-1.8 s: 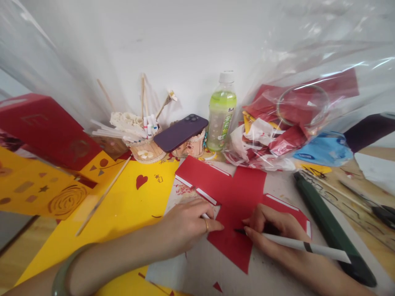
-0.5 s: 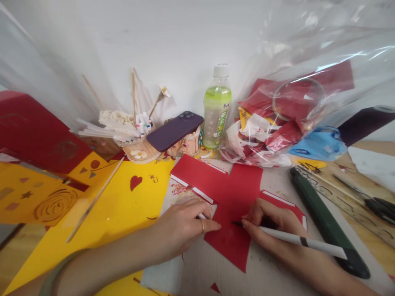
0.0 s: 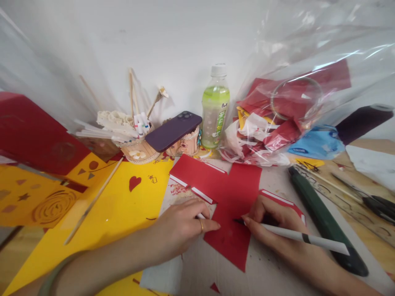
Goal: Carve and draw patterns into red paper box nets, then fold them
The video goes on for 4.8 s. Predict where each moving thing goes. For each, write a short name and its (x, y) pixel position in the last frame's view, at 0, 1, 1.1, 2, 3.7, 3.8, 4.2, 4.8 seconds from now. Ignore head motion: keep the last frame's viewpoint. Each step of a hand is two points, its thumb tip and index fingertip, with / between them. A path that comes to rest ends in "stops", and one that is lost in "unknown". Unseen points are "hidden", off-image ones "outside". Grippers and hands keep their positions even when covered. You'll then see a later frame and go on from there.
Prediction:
left hand: (209, 223)/(220, 228) (211, 223)/(219, 229) (211, 223)/(220, 228) (209, 223)/(219, 228) (214, 229)/(214, 230) (215, 230)/(218, 230) (222, 225)/(209, 228) (214, 231)/(220, 229)
right hand: (245, 216)/(259, 230) (244, 216)/(261, 230) (245, 217)/(261, 231) (244, 227)/(261, 239) (245, 224)/(265, 235) (242, 227)/(262, 238) (244, 232)/(258, 241) (246, 225)/(264, 238)

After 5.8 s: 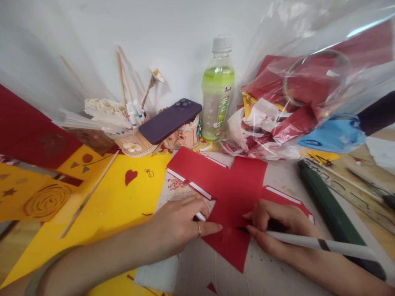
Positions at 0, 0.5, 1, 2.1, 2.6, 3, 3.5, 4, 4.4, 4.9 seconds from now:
white brush pen: (305, 243) (304, 243) (309, 242) (311, 246) (305, 247) (302, 247) (308, 247) (323, 242) (331, 226) (350, 235)
white pen cap: (201, 216) (201, 217) (200, 217) (202, 224) (202, 223) (202, 223) (202, 222) (202, 222) (200, 221) (197, 203)
left hand: (215, 230)/(210, 225) (216, 228)/(204, 225) (213, 229)/(215, 228) (223, 246)/(205, 230) (223, 242)/(201, 229) (224, 242)/(202, 228) (221, 242)/(203, 228) (224, 242)/(201, 228) (208, 230)/(226, 227) (203, 208)/(207, 206)

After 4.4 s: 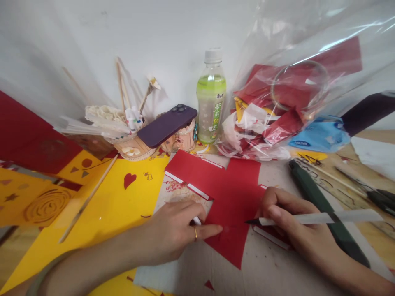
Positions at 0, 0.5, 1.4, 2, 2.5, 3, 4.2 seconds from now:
white brush pen: (314, 219) (328, 224) (286, 222) (296, 227) (310, 234) (293, 244) (278, 234)
white pen cap: (197, 220) (194, 203) (193, 199) hidden hidden hidden hidden
left hand: (204, 229)/(222, 225) (200, 207)/(203, 206) (202, 204)/(200, 205) (239, 230)/(218, 224) (229, 225)/(217, 234) (213, 234)/(217, 224) (207, 234)/(218, 221)
right hand: (259, 202)/(271, 222) (282, 197)/(274, 206) (262, 215)/(247, 211) (271, 215)/(253, 215) (275, 217)/(256, 222) (245, 228)/(254, 231) (236, 222)/(244, 230)

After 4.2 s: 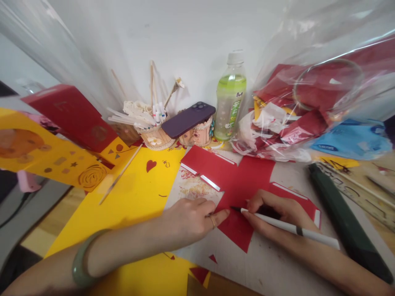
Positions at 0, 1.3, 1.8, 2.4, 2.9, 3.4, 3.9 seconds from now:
white brush pen: (285, 226) (293, 231) (295, 233) (285, 225) (283, 225) (288, 229) (300, 229)
right hand: (244, 210)/(251, 220) (246, 212)/(259, 224) (246, 214)/(262, 227) (242, 210)/(252, 221) (242, 212)/(249, 220) (243, 214)/(255, 226) (248, 209)/(263, 221)

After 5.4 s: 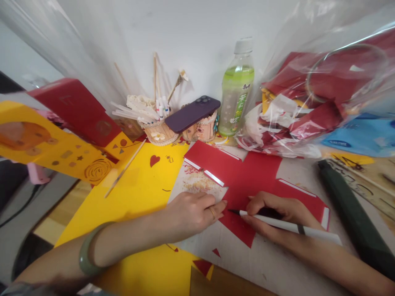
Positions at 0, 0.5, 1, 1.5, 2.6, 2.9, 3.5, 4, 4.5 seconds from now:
white brush pen: (285, 224) (292, 226) (301, 231) (290, 228) (302, 228) (323, 225) (296, 233) (295, 232) (299, 231)
right hand: (245, 215)/(250, 224) (246, 213)/(256, 224) (250, 212)/(265, 226) (244, 218)/(254, 226) (252, 213)/(268, 223) (259, 207)/(274, 219) (247, 221)/(261, 233) (246, 221)/(259, 232) (248, 216)/(263, 227)

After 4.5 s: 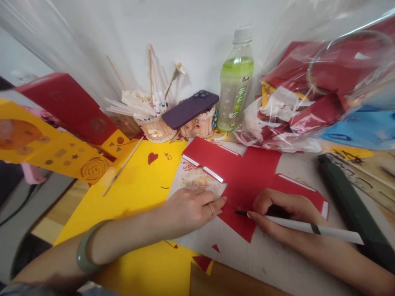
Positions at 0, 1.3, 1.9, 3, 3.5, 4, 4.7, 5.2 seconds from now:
white brush pen: (299, 225) (296, 230) (304, 227) (308, 228) (314, 228) (310, 229) stops
right hand: (248, 212)/(263, 223) (246, 218)/(261, 229) (250, 216)/(267, 224) (251, 217)/(270, 227) (254, 214)/(279, 226) (251, 216)/(274, 227) (255, 211)/(278, 223) (255, 210)/(277, 223)

